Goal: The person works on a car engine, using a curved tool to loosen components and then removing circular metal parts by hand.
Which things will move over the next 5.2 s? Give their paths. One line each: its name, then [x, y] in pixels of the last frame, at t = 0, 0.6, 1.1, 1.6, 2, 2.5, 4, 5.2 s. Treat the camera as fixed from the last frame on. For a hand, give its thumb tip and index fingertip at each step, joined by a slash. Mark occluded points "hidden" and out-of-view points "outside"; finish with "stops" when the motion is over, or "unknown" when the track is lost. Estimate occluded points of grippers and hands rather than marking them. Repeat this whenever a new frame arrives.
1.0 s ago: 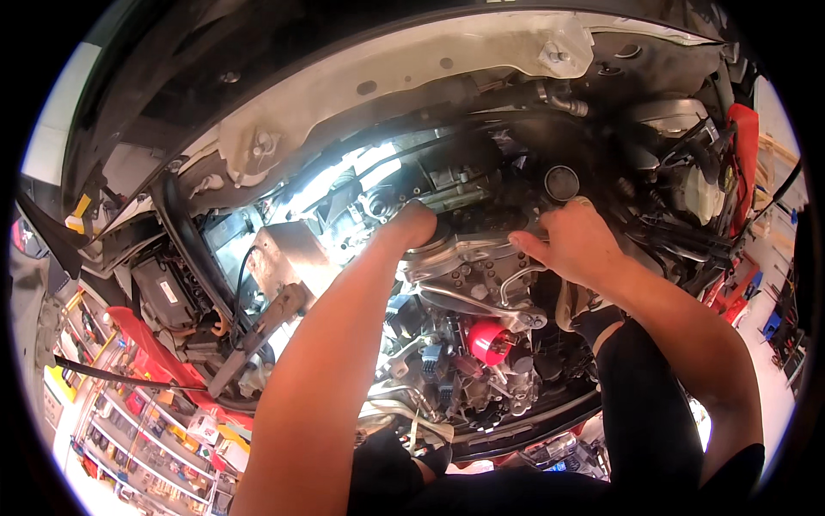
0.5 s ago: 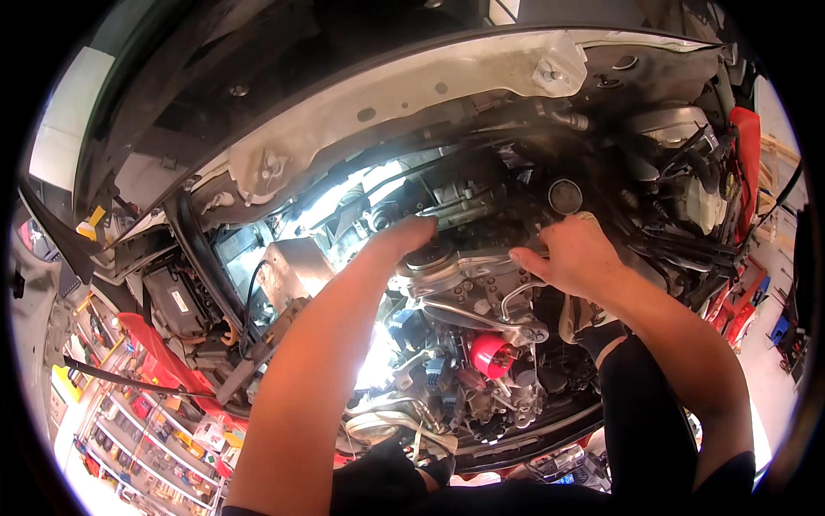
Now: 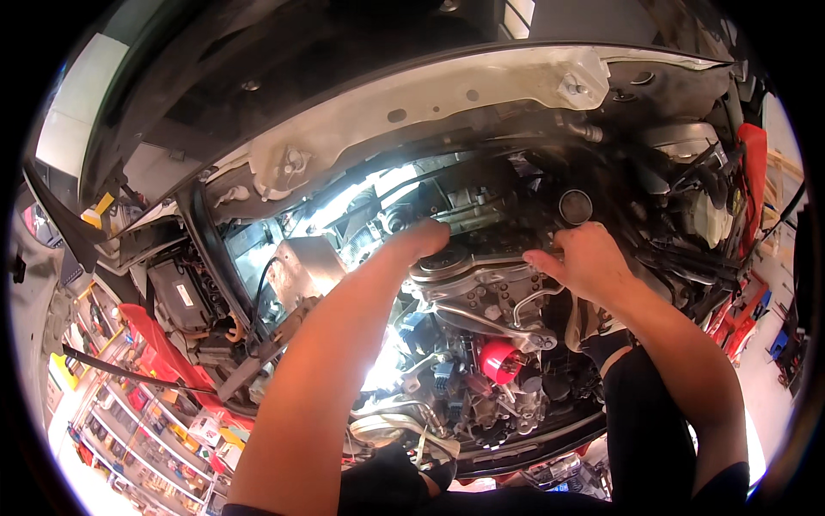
right hand: [530, 262]/[565, 264] [528, 261]/[566, 258] [536, 269]/[552, 250] [537, 271]/[554, 255] [530, 260]/[567, 269] [531, 264]/[575, 265] [524, 267]/[568, 275] [525, 266]/[568, 274]

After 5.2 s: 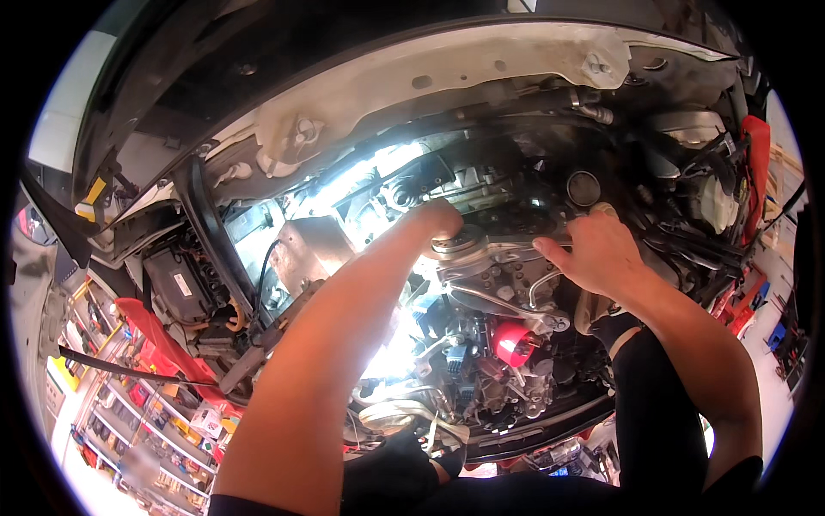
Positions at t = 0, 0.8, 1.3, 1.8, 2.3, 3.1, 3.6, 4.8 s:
dark metal engine cover with circular housings: [509, 236] [508, 235] [509, 232] [504, 233] [514, 232] [515, 233] [510, 234] [511, 262]
left hand: [443, 230]/[437, 231] [459, 218]/[447, 222] [450, 205]/[440, 216] [449, 219]/[446, 223] [480, 208]/[442, 203] [488, 226]/[458, 229] [477, 218]/[450, 221] [475, 190]/[436, 171]
right hand: [540, 246]/[582, 255] [539, 246]/[580, 247] [543, 247]/[581, 244] [558, 254]/[585, 239] [552, 251]/[581, 236] [553, 247]/[583, 236] [553, 256]/[582, 240] [562, 328]/[597, 330]

